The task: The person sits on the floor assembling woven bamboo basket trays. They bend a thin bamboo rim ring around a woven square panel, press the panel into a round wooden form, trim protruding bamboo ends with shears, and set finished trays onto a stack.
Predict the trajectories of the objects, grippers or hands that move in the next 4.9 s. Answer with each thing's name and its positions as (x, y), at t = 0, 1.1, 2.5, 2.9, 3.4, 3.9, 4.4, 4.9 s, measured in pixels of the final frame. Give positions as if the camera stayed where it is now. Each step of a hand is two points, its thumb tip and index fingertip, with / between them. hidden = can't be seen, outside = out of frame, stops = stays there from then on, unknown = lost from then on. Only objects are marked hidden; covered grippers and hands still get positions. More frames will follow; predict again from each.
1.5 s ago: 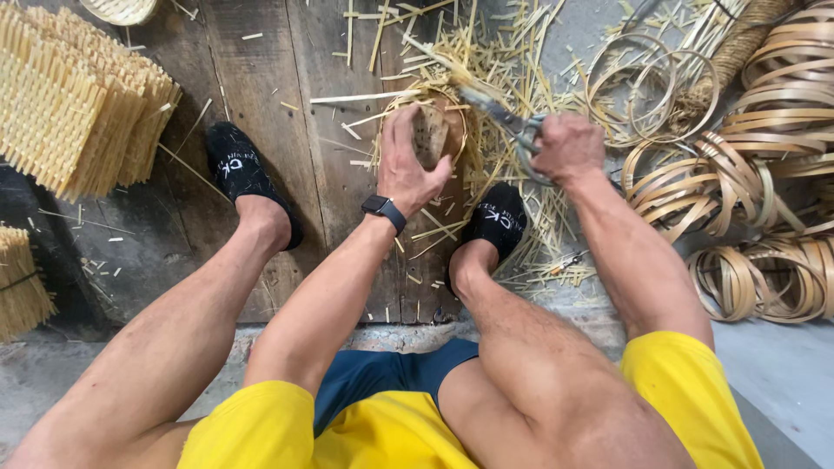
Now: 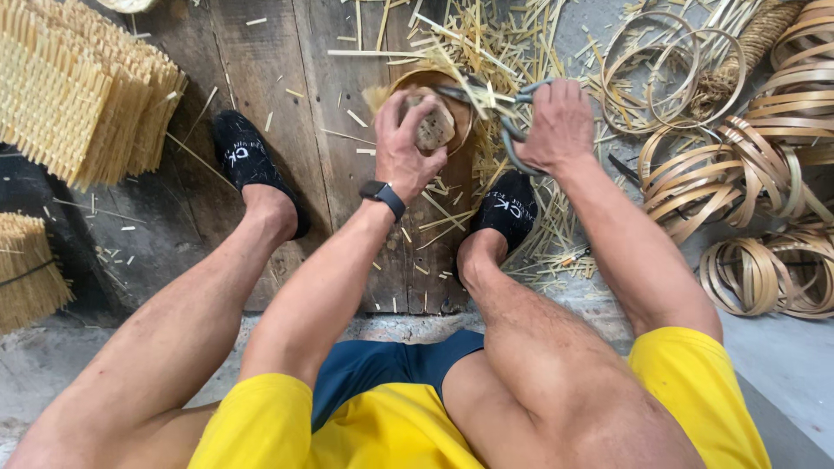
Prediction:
large metal shears: (502, 107) (505, 107) (516, 108) (568, 74) (567, 61) stops
round wooden form with block handle: (433, 117) (434, 116) (436, 116) (433, 123) (449, 152) (441, 134) (463, 138) (459, 129)
round woven bamboo tray: (427, 78) (435, 76) (467, 119) (440, 82) (452, 107) (439, 94) (453, 115) (454, 94)
left hand: (442, 151)/(431, 101) (429, 141)/(428, 86) (428, 155)/(454, 135) (417, 76)/(416, 71) (432, 106)/(432, 96) (425, 151)/(429, 150) (449, 117)/(443, 99) (435, 79)/(442, 85)
right hand: (516, 123)/(547, 111) (536, 124)/(554, 123) (555, 122)/(564, 127) (559, 119)/(599, 90) (478, 132)/(481, 131) (469, 144)/(473, 152) (445, 151)/(464, 130) (452, 133)/(467, 134)

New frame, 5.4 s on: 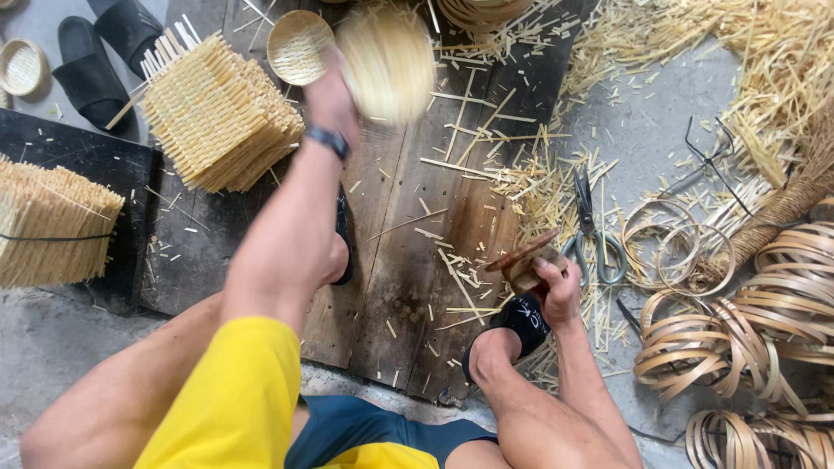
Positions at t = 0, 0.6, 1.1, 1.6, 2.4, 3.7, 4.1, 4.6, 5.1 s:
round wooden form with block handle: (525, 261) (483, 243) (473, 236) (465, 225) (468, 226) hidden hidden hidden hidden
woven bamboo panel: hidden hidden (205, 95) (199, 93) hidden (457, 228) (491, 229) (475, 250) (475, 250)
thin bamboo rim ring: hidden hidden hidden hidden hidden (674, 253) (704, 251) (573, 365) (516, 388)
left hand: (327, 47)/(352, 50) (468, 227)/(467, 228) (271, 136)/(229, 94) (220, 126)/(205, 104) unknown
right hand: (541, 263)/(529, 262) (509, 239)/(494, 234) (492, 241)/(490, 231) (483, 239)/(480, 226) (521, 240)/(509, 237) (612, 249)/(619, 249) (667, 257)/(669, 253) (599, 322)/(615, 307) (503, 322)/(515, 323)

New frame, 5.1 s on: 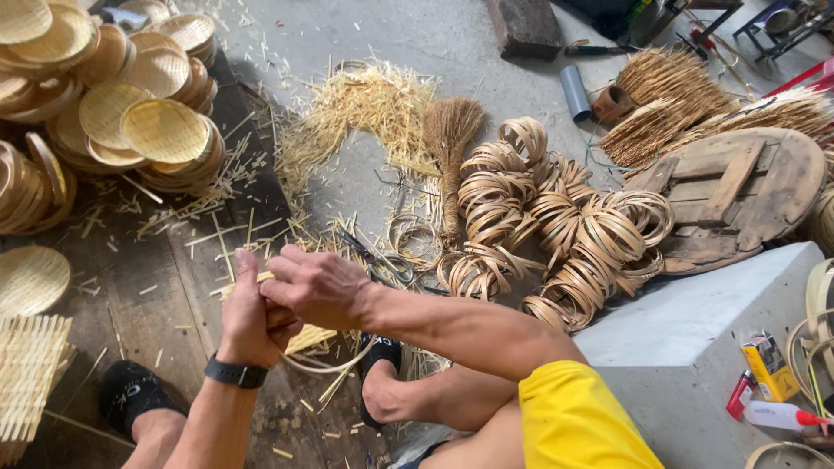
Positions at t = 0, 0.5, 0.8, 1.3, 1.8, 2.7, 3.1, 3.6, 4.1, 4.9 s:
woven bamboo panel: (293, 323) (293, 323) (293, 323) (293, 323) (293, 323) (278, 318) (275, 318) (276, 319) (277, 313) (283, 313)
thin bamboo rim ring: (326, 332) (265, 279) (274, 307) (283, 317) (280, 322) (280, 320) (276, 321) (276, 325) (275, 320) (285, 319)
left hand: (241, 253)/(269, 298) (203, 263)/(215, 274) (233, 270)/(242, 289) (252, 282)/(251, 299) (247, 322)/(240, 316) (245, 324)/(235, 325) (242, 324)/(234, 323) (243, 331)/(235, 330) (252, 313)/(245, 305) (273, 291)/(276, 285)
right hand: (278, 294)/(284, 288) (300, 233)/(293, 256) (292, 253)/(297, 276) (291, 272)/(300, 289) (307, 300)/(310, 294) (313, 305)/(308, 302) (304, 301)/(304, 297) (302, 308)/(305, 300) (298, 307)/(303, 324) (287, 347)/(289, 361)

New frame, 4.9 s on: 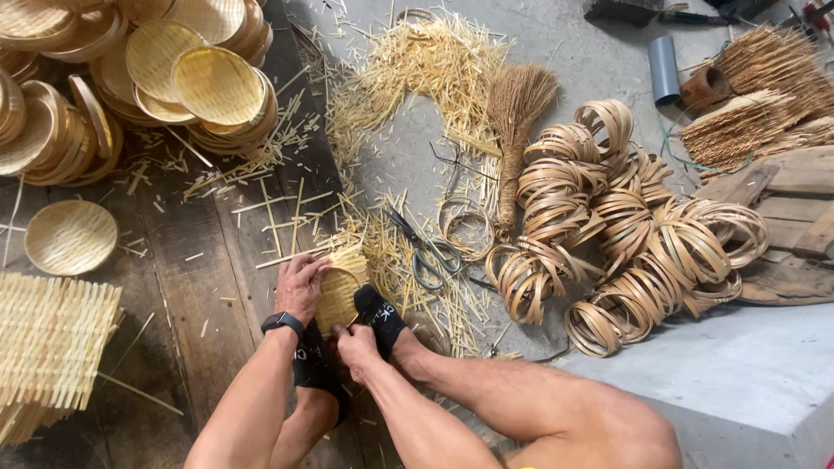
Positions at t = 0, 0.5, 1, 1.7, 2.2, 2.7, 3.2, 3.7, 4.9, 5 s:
large metal shears: (420, 248) (420, 248) (420, 248) (420, 248) (420, 248) (420, 248) (423, 251) (421, 270) (402, 272) (404, 272)
round wooden form with block handle: hidden hidden hidden hidden hidden (344, 268) (342, 278) (339, 285) (346, 283) (347, 283)
woven bamboo panel: (334, 292) (330, 264) (332, 264) (311, 266) (310, 274) (347, 287) (342, 253) stops
thin bamboo rim ring: (334, 297) (331, 273) (334, 276) (320, 280) (318, 281) hidden hidden hidden hidden hidden
left hand: (325, 267)/(327, 261) (322, 239)/(326, 237) (321, 238)/(323, 239) (287, 242)/(271, 238) (290, 265)/(292, 266) (342, 302)/(347, 300) (357, 293)/(328, 260) (358, 310)/(331, 268) (357, 305)/(345, 271) (362, 299)/(333, 267)
right hand: (333, 325)/(334, 339) (326, 305)/(333, 311) (360, 269)/(361, 267) (296, 246)/(305, 248) (307, 232)/(309, 234) (460, 268)/(463, 260) (434, 282)/(435, 269) (400, 289)/(401, 300) (423, 276)/(432, 273) (420, 280)/(431, 271)

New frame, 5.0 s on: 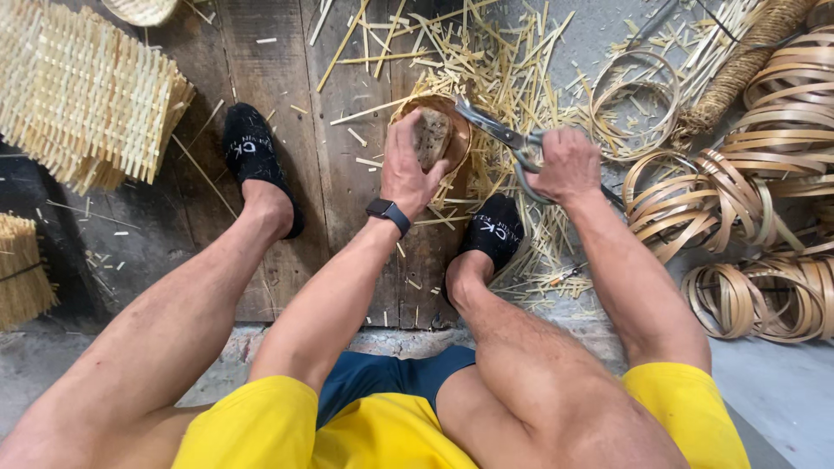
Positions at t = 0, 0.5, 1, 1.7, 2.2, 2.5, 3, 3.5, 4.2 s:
large metal shears: (513, 139) (501, 134) (500, 134) (505, 138) (509, 128) (493, 133) (504, 137) (501, 130) (544, 100)
round wooden form with block handle: (433, 135) (442, 146) (434, 145) (431, 145) (429, 142) (430, 147) (430, 148) (427, 151) (431, 174)
woven bamboo panel: (434, 102) (433, 114) (421, 113) (405, 107) (409, 102) (428, 102) (434, 108) (428, 114) (442, 134)
left hand: (444, 163)/(421, 109) (431, 165)/(447, 122) (444, 175)/(457, 132) (432, 180)/(440, 116) (447, 175)/(421, 114) (430, 180)/(438, 119) (413, 181)/(443, 130) (412, 186)/(450, 152) (432, 128)/(432, 120)
right hand: (529, 158)/(550, 152) (520, 158)/(544, 147) (528, 152)/(543, 144) (530, 146)/(542, 144) (530, 147)/(548, 145) (526, 149)/(541, 142) (529, 147)/(542, 147) (522, 144)/(540, 143) (462, 155)/(464, 147)

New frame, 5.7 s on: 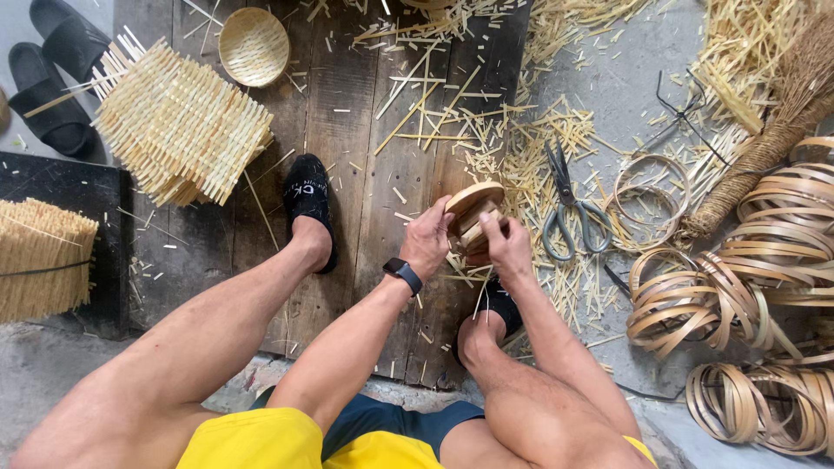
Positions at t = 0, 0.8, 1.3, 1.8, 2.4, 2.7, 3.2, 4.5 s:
round wooden form with block handle: (476, 223) (477, 219) (501, 231) (469, 221) (448, 204) (449, 207) hidden hidden
woven bamboo panel: (472, 198) (477, 192) (366, 99) hidden hidden hidden hidden hidden
woven bamboo panel: (180, 120) (180, 120) (180, 120) (180, 120) (177, 109) (198, 79) (458, 214) (471, 244)
left hand: (450, 215)/(450, 195) (466, 180)/(469, 182) (313, 68)/(341, 66) (447, 184)/(451, 208) (241, 149)/(215, 113) (215, 115)/(224, 117) (431, 246)/(426, 220) (472, 182)/(477, 193)
right hand: (485, 214)/(486, 225) (476, 219)/(478, 222) (515, 228)/(499, 227) (494, 224)/(479, 212) (471, 217)/(466, 215) (495, 212)/(494, 204) (477, 228)/(485, 219) (488, 258)/(501, 235)

